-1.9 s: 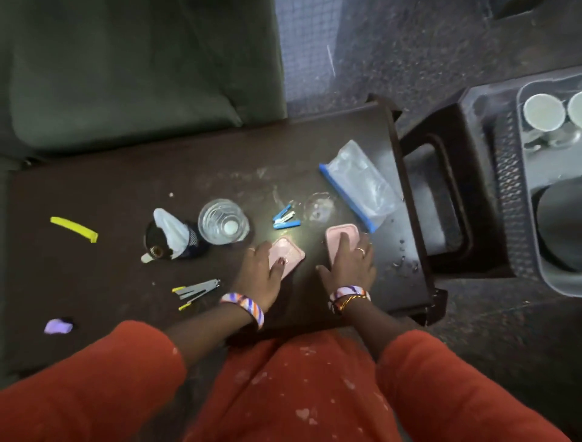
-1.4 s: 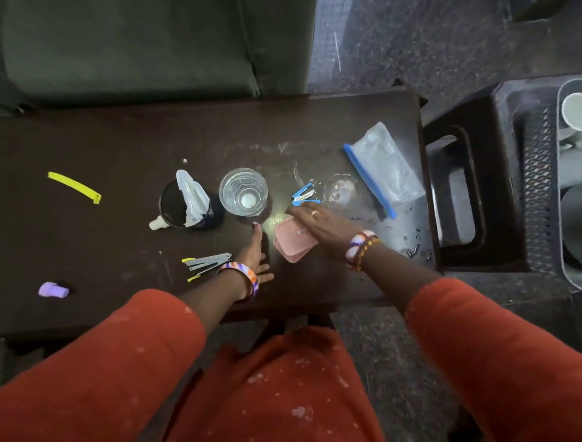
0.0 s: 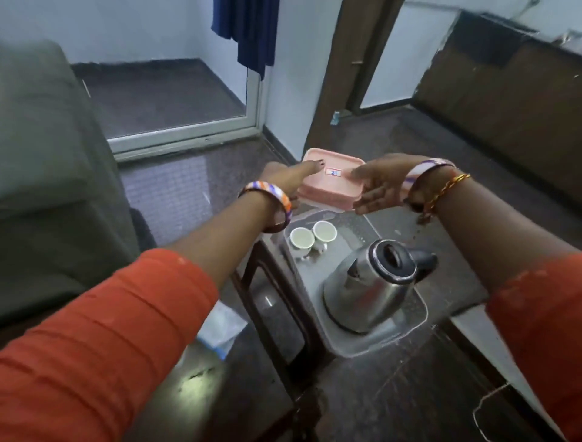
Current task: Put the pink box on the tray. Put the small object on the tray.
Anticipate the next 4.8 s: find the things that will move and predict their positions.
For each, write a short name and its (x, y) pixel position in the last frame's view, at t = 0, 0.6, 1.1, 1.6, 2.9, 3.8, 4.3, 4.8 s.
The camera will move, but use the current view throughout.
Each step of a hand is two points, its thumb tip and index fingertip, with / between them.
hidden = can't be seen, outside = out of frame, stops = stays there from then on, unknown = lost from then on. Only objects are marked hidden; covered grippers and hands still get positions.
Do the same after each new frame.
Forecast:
pink box with label: (333, 173) (356, 233) (344, 238) (349, 230) stops
pink box: (326, 197) (364, 231) hidden hidden hidden hidden hidden hidden
left hand: (322, 164)/(313, 176) (364, 211)/(360, 213) (354, 227)/(355, 238) (362, 227)/(366, 228) (157, 349)/(163, 349) outside outside outside
right hand: (343, 178)/(347, 186) (370, 237)/(366, 237) (359, 244)/(349, 246) (363, 239)/(354, 241) (160, 325)/(155, 328) outside outside outside

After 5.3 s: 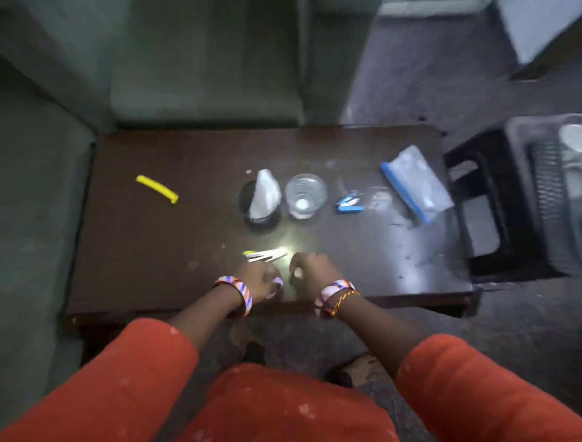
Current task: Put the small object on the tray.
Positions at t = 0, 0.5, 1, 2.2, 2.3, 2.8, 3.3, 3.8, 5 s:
small purple bottle: (277, 282) (546, 266) outside outside stops
small cream-capped bottle: (297, 272) outside outside outside outside stops
grey and yellow stapler: (265, 255) (265, 255) (265, 255) (265, 255) (265, 255) (265, 255) (265, 255) (265, 255) (278, 268)
small blue stapler: (349, 204) (349, 204) (349, 204) (349, 204) (349, 204) (349, 204) (349, 204) (349, 204) (359, 247)
left hand: (278, 282)/(274, 289) (552, 267)/(535, 263) outside outside outside/(581, 173) outside (511, 195)/(494, 193) (285, 352)/(285, 342) (289, 291)/(295, 285)
right hand: (294, 277)/(290, 272) (581, 271)/(569, 258) outside outside outside outside (551, 171)/(538, 166) (338, 320)/(336, 316) (350, 259)/(352, 256)

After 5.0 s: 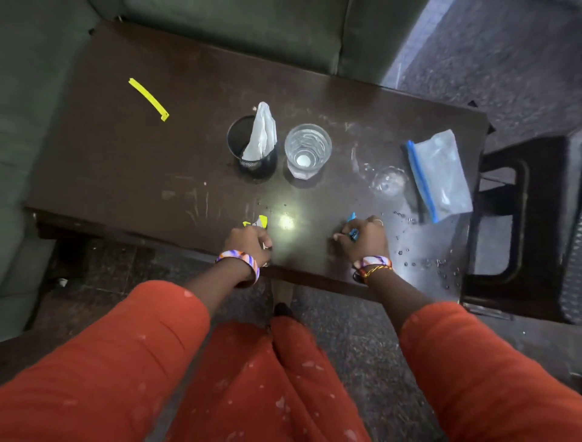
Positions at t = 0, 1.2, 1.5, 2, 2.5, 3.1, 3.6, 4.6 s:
grey and yellow stapler: (257, 224) outside outside outside (569, 235) (569, 235) (569, 235) outside
small blue stapler: (353, 228) outside outside outside outside outside outside outside
left hand: (261, 251)/(269, 247) outside outside outside outside outside outside outside
right hand: (339, 237)/(343, 235) outside outside outside outside outside outside outside

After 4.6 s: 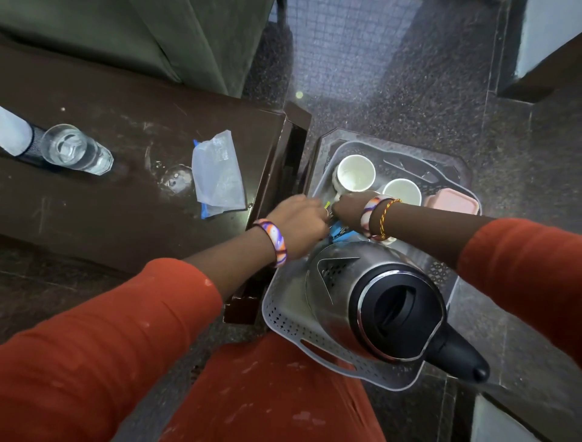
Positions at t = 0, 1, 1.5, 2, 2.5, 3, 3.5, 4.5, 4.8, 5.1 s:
grey and yellow stapler: (328, 210) (329, 215) (321, 223) stops
long yellow bag clip: hidden outside outside outside outside outside (173, 95) (432, 281) (401, 242) (401, 244)
left hand: (321, 224)/(320, 226) (308, 230)/(312, 230) (134, 166)/(154, 161) outside outside outside (100, 65)/(130, 58) (401, 223)/(403, 223) (388, 222)/(390, 223) (353, 184)/(358, 183)
right hand: (347, 216)/(343, 218) (356, 206)/(354, 208) (154, 153)/(155, 161) outside outside outside (140, 98)/(149, 78) (453, 312)/(458, 303) (443, 290)/(447, 291) (453, 254)/(450, 247)

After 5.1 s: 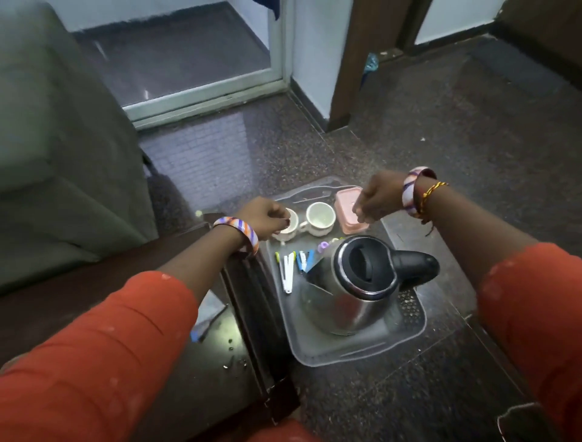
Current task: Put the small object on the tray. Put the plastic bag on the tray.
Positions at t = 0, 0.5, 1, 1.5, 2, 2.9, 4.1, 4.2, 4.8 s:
clear zip bag with blue seal: (198, 297) (198, 297) (192, 305) (168, 303) (243, 194) (294, 194) (391, 248) (389, 245) (405, 226)
left hand: (285, 220)/(287, 220) (101, 297)/(107, 300) (123, 341)/(127, 343) (128, 296)/(140, 292) (202, 197)/(211, 171) (267, 199)/(261, 191) (358, 208)/(356, 201) (356, 211)/(355, 207) (380, 205)/(373, 196)
right hand: (362, 214)/(359, 213) (174, 266)/(178, 264) (193, 308)/(201, 294) (147, 310)/(152, 299) (237, 183)/(238, 167) (307, 178)/(300, 171) (411, 244)/(402, 241) (409, 242)/(400, 240) (408, 214)/(402, 208)

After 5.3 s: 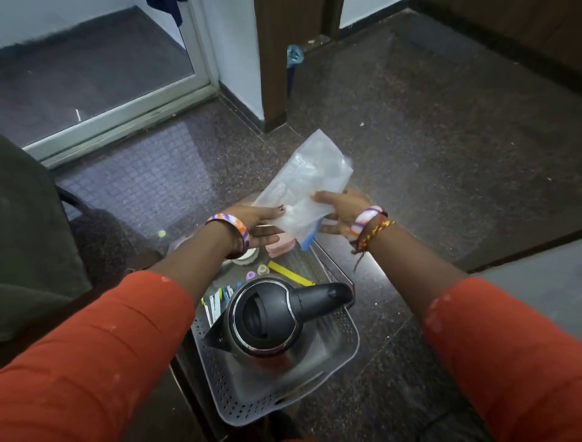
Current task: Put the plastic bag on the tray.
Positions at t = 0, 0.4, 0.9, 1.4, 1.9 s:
clear zip bag with blue seal: (304, 187) (327, 241) (303, 259) (297, 271) (303, 266)
left hand: (286, 213)/(282, 211) (254, 225)/(251, 231) (265, 243)/(262, 248) (268, 255)/(268, 264) (220, 254)/(206, 267)
right hand: (307, 197)/(315, 192) (328, 247)/(325, 232) (309, 275)/(310, 260) (306, 268)/(296, 259) (278, 273)/(272, 227)

